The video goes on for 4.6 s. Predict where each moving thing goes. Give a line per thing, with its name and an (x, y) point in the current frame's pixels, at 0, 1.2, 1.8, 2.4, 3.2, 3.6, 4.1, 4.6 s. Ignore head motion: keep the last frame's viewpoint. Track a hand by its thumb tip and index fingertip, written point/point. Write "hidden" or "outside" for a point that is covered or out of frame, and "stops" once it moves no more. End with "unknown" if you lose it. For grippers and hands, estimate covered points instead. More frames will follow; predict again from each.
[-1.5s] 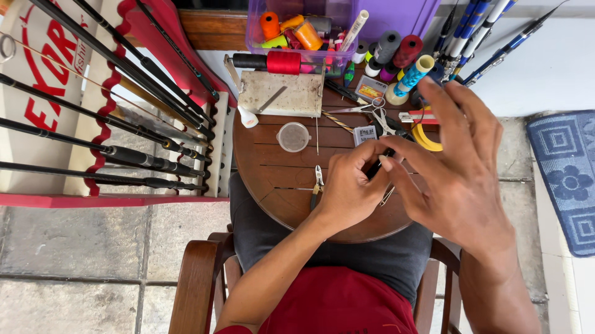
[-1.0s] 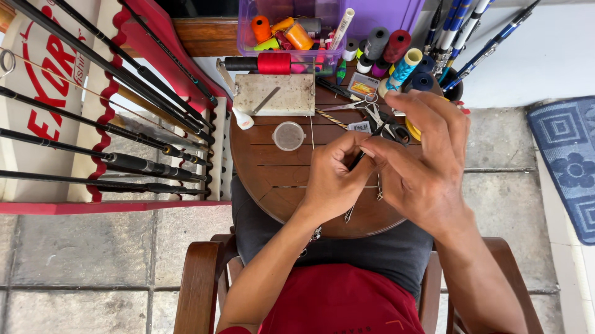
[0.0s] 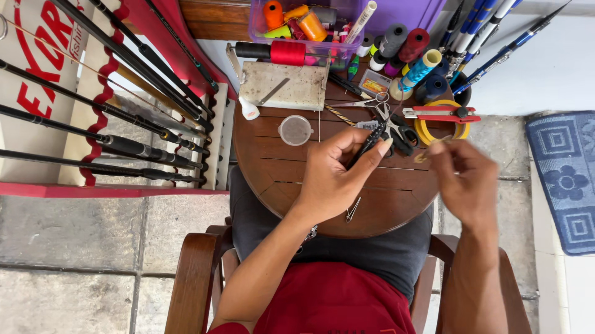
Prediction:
black and blue telescopic fishing rod: (363, 150) (370, 147) (368, 140) (353, 135) (369, 148) (360, 143) (350, 153) (351, 158)
gold-toned nail clipper: (425, 155) (412, 137) (403, 135) (440, 110) (415, 156) (407, 169) stops
left hand: (385, 147)/(384, 146) (382, 141)/(385, 139) (384, 134)/(383, 131) (374, 125)/(373, 127) (393, 144)/(392, 142) (382, 145)/(378, 147) (364, 143)/(362, 147) (365, 146)/(369, 148)
right hand: (424, 149)/(422, 158) (406, 157)/(442, 139) (403, 156)/(435, 140) (445, 120)/(474, 110) (429, 151)/(394, 129) (413, 158)/(416, 159) (441, 158)/(444, 161) (448, 161)/(452, 164)

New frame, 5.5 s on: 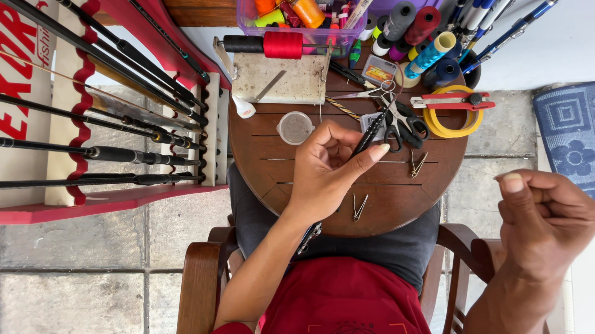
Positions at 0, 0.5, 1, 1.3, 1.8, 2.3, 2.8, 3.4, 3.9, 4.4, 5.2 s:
black and blue telescopic fishing rod: (357, 154) (360, 168) (367, 165) (367, 180) (363, 181) (368, 168) (372, 171) (368, 171) (368, 168) (374, 168) (385, 176)
left hand: (381, 151)/(360, 149) (378, 162)/(368, 160) (384, 170)/(363, 163) (382, 164)/(395, 166) (374, 160)/(393, 163) (381, 171)/(374, 165) (394, 172)/(392, 151) (385, 171)/(387, 155) (390, 172)/(387, 156) (392, 176)/(379, 161) (398, 174)/(412, 171)
right hand: (508, 175)/(510, 173) (496, 172)/(499, 173) (485, 170)/(489, 174) (482, 170)/(485, 170) (483, 171)/(486, 170) (479, 172)/(483, 172) (476, 171)/(479, 171) (478, 170)/(483, 170) (476, 171)/(480, 169) (471, 172)/(475, 171) (461, 175)/(463, 175)

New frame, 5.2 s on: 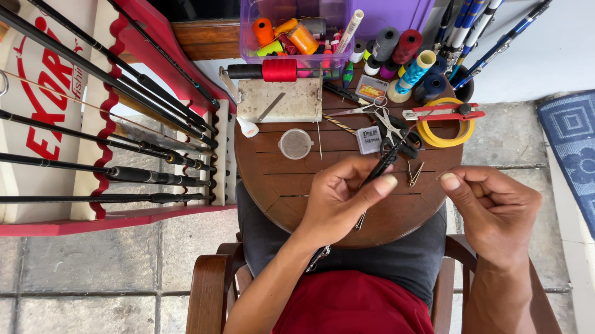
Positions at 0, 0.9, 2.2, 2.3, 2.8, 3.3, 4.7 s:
black and blue telescopic fishing rod: (370, 179) (383, 188) (365, 188) (364, 185) (360, 175) (360, 178) (353, 197)
left hand: (381, 176)/(395, 173) (397, 197)/(396, 170) (385, 188)/(378, 158) (385, 189)/(370, 176) (372, 178)/(364, 166) (372, 158)/(388, 167) (369, 173)/(378, 181)
right hand: (446, 177)/(447, 177) (449, 148)/(438, 161) (444, 190)/(448, 185) (443, 190)/(446, 188) (451, 183)/(455, 180) (445, 188)/(449, 186) (444, 196)/(454, 181)

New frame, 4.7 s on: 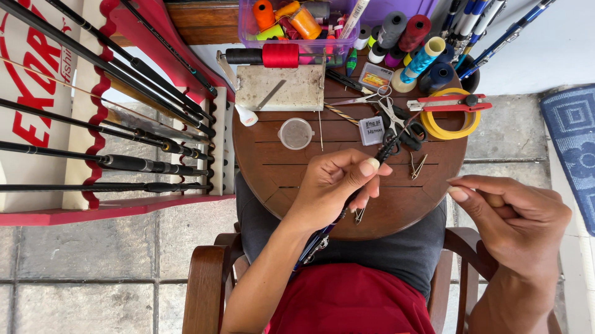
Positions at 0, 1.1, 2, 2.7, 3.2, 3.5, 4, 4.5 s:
black and blue telescopic fishing rod: (357, 190) (368, 184) (363, 191) (360, 184) (355, 181) (354, 180) (349, 187) (355, 189)
left hand: (375, 166)/(383, 174) (386, 159)/(392, 181) (380, 160)/(389, 183) (385, 182)/(365, 177) (377, 173)/(361, 172) (376, 172)/(361, 170) (360, 159)/(378, 169) (370, 165)/(380, 175)
right hand: (451, 190)/(462, 175) (447, 207)/(460, 188) (450, 197)/(463, 180) (425, 202)/(427, 195) (451, 201)/(457, 188) (443, 199)/(451, 184) (467, 193)/(482, 177) (468, 191)/(482, 177)

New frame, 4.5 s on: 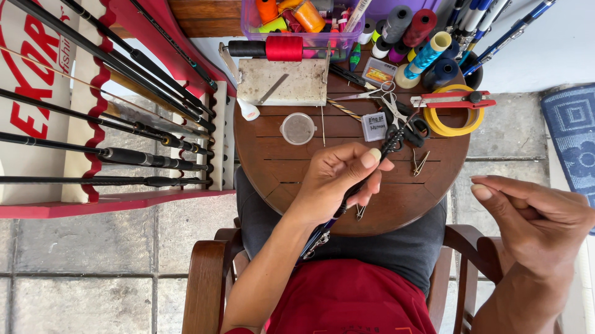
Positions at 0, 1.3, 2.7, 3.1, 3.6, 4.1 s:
black and blue telescopic fishing rod: (359, 184) (371, 188) (282, 172) (260, 161) (261, 149) (261, 146)
left hand: (375, 159)/(384, 170) (384, 164)/(398, 175) (303, 152)/(303, 147) (275, 137)/(276, 136) (276, 124)/(277, 124) (277, 121)/(277, 122)
right hand: (472, 187)/(487, 173) (456, 181)/(468, 167) (351, 125)/(346, 119) (320, 117)/(325, 117) (334, 135)/(338, 136) (334, 136)/(338, 139)

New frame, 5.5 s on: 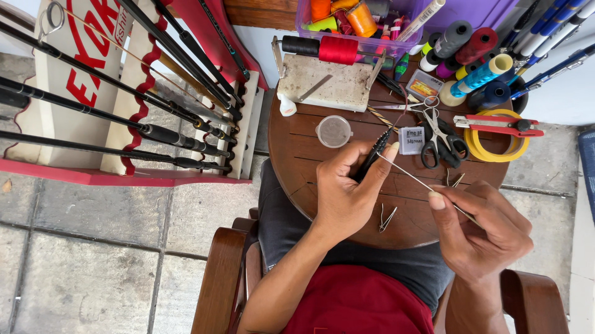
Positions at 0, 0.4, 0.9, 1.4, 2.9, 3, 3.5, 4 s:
black and blue telescopic fishing rod: (363, 170) (361, 170) (342, 164) (322, 162) (411, 180) (416, 182) (414, 194) (418, 200)
gold-toned nail clipper: (454, 181) (454, 181) (454, 181) (454, 181) (473, 189) (483, 191) (519, 209) (477, 217)
long thin metal needle: (425, 186) (423, 186) (455, 171) (369, 135) (399, 137) stops
left hand: (392, 151)/(388, 162) (390, 151)/(386, 162) (372, 147)/(369, 160) (345, 143)/(344, 142) (439, 173)/(434, 152) (440, 171)/(438, 153) (450, 198)/(445, 194) (445, 213)/(440, 209)
right hand: (431, 193)/(445, 188) (432, 193)/(443, 189) (457, 181)/(466, 179) (362, 130)/(367, 129) (468, 184)/(465, 188) (480, 184)/(472, 196) (509, 216)/(560, 191) (455, 232)/(502, 230)

